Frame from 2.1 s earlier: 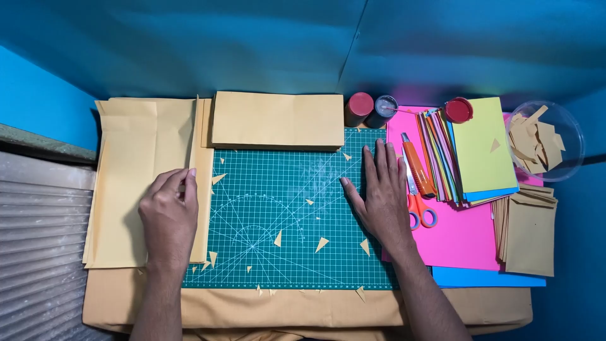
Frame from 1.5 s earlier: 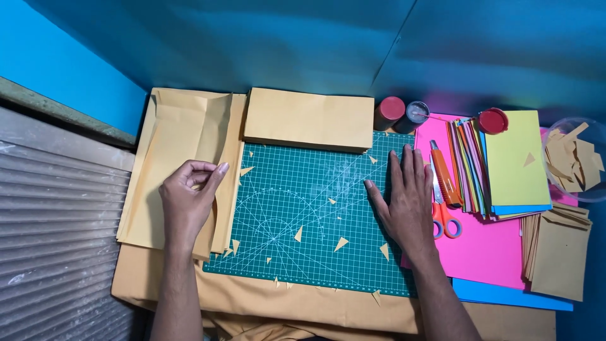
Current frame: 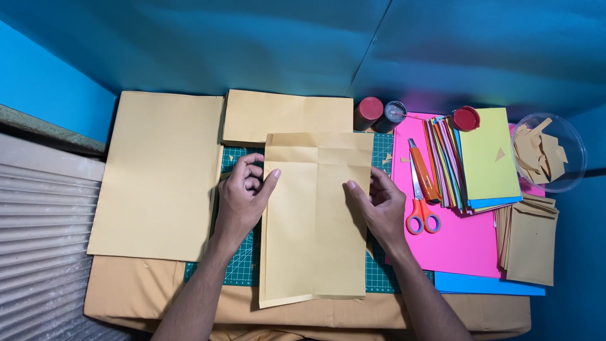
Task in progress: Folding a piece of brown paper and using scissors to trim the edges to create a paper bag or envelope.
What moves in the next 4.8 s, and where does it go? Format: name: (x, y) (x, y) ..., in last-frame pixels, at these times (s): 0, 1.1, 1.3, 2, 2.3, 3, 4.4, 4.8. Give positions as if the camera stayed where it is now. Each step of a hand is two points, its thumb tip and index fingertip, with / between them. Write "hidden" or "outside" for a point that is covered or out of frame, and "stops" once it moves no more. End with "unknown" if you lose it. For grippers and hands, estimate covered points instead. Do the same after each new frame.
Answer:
creased brown envelope paper: (315, 218) (317, 224) (326, 224) (330, 227) (323, 235) (316, 239) (265, 169) (269, 167)
left hand: (274, 174)/(262, 161) (276, 182)/(271, 176) (297, 196)/(306, 180) (311, 210)/(309, 183) (310, 201)/(305, 174) (318, 206)/(319, 183) (257, 169)/(242, 149) (242, 165)/(202, 131)
right hand: (352, 183)/(360, 162) (326, 212)/(377, 150) (335, 203)/(375, 153) (359, 189)/(370, 162) (344, 194)/(363, 162) (337, 198)/(336, 193) (323, 224)/(320, 216) (343, 203)/(344, 199)

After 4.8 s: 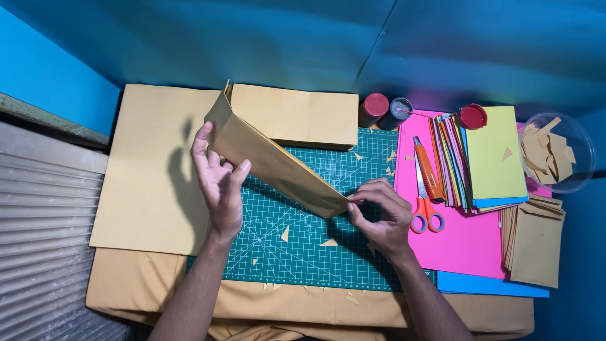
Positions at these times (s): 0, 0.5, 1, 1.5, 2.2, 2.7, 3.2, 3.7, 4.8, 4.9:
creased brown envelope paper: (275, 163) (287, 170) (308, 201) (322, 211) (319, 229) (323, 250) (314, 263) (323, 264) (313, 267) (314, 261)
left hand: (247, 160)/(208, 125) (248, 148)/(247, 138) (274, 171)/(278, 173) (310, 205)/(305, 192) (297, 184)/(294, 169) (308, 196)/(308, 175) (311, 191)/(318, 181) (311, 195)/(315, 184) (323, 196)/(324, 192) (313, 192)/(315, 188)
right hand: (348, 201)/(349, 197) (349, 210)/(345, 211) (339, 207)/(341, 176) (342, 202)/(347, 173) (339, 206)/(342, 176) (349, 196)/(348, 181) (341, 197)/(339, 183) (341, 209)/(339, 177) (334, 197)/(331, 192) (344, 192)/(341, 188)

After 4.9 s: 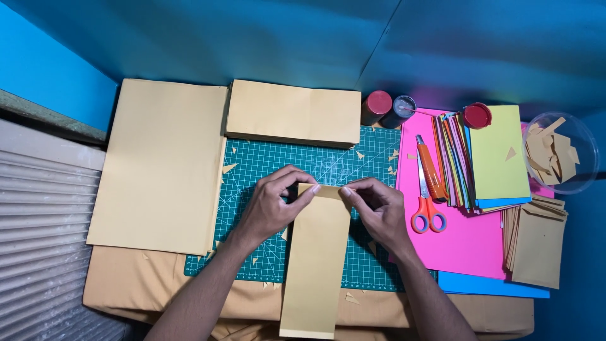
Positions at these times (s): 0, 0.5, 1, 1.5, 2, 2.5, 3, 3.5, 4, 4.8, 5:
creased brown envelope paper: (314, 260) (319, 265) (324, 261) (324, 263) (326, 265) (317, 262) (305, 259) (297, 252) (297, 243) stops
orange utility knife: (430, 169) (430, 169) (430, 169) (430, 169) (430, 169) (430, 169) (430, 168) (447, 162) (390, 165) (384, 161) (382, 160)
left hand: (314, 190)/(316, 187) (323, 194)/(323, 188) (312, 188)/(313, 185) (310, 189)/(305, 187) (314, 192)/(314, 190) (321, 203)/(316, 175) (309, 197)/(311, 178) (305, 193)/(307, 174) (300, 182)/(309, 174) stops
right hand: (346, 191)/(342, 187) (342, 191)/(338, 188) (348, 188)/(344, 186) (348, 191)/(345, 187) (348, 194)/(345, 191) (344, 193)/(341, 188) (424, 170)/(433, 158) (454, 170)/(452, 150) (395, 175)/(379, 154) (384, 181)/(379, 156) (382, 181)/(377, 155)

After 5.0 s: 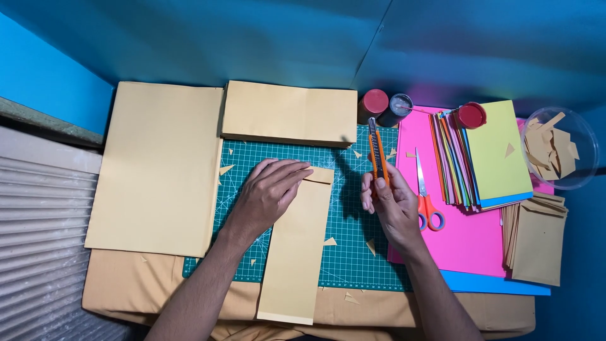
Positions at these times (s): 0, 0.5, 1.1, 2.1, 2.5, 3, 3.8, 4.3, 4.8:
creased brown envelope paper: (296, 243) (296, 244) (289, 245) (287, 249) stops
orange utility knife: (379, 158) (387, 161) (386, 165) (355, 189) (356, 187) (357, 189) (365, 182) (357, 178) (351, 177)
left hand: (297, 183)/(311, 176) (298, 183)/(311, 174) (300, 182)/(309, 171) (309, 189)/(316, 177) (309, 194)/(320, 185) (306, 202)/(323, 191) stops
right hand: (380, 179)/(374, 154) (398, 171)/(377, 167) (392, 175)/(374, 162) (364, 196)/(352, 183) (365, 193)/(353, 182) (366, 194)/(352, 182) (376, 188)/(361, 177) (366, 182)/(349, 172) (359, 179)/(344, 170)

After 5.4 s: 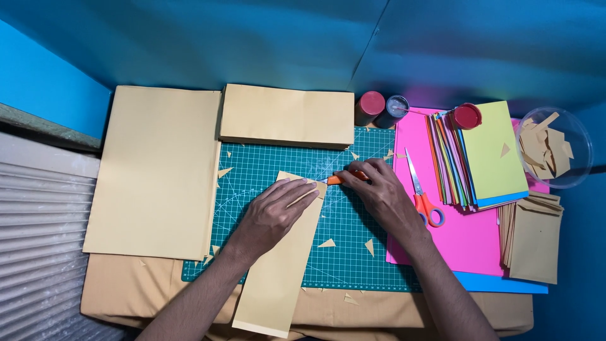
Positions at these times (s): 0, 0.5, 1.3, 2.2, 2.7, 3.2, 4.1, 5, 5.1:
orange utility knife: (345, 178) (345, 177) (340, 174) (336, 174) (335, 172) (336, 169) (336, 179) stops
left hand: (302, 207)/(317, 197) (302, 205)/(314, 195) (303, 206)/(314, 196) (304, 203)/(311, 195) (305, 202)/(309, 192) (305, 205)/(309, 194) (311, 212)/(314, 200) (306, 202)/(305, 187) (311, 207)/(302, 183)
right hand: (352, 182)/(337, 173) (354, 179)/(340, 171) (350, 176)/(335, 167) (345, 178)/(328, 169) (344, 177)/(328, 167) (344, 173)/(327, 164) (346, 181)/(329, 173) stops

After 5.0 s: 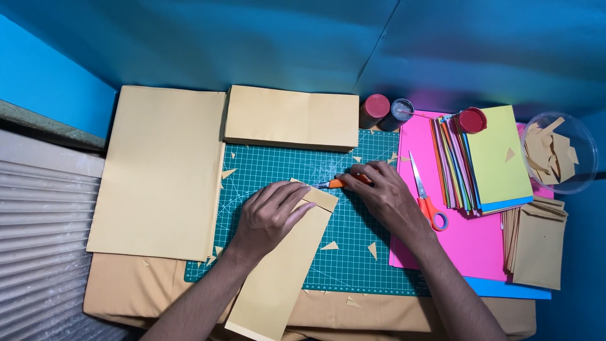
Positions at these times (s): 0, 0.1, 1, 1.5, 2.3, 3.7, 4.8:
orange utility knife: (346, 182) (342, 181) (337, 177) (360, 176) (335, 180) (328, 176) (392, 185)
left hand: (309, 204)/(308, 189) (315, 209)/(306, 185) (314, 212)/(303, 189) (297, 194)/(298, 184) (304, 204)/(304, 189) stops
right hand: (354, 184)/(340, 177) (350, 184)/(336, 177) (345, 181)/(331, 175) (368, 182)/(355, 173) (343, 184)/(328, 177) (340, 180)/(323, 174) (388, 191)/(382, 183)

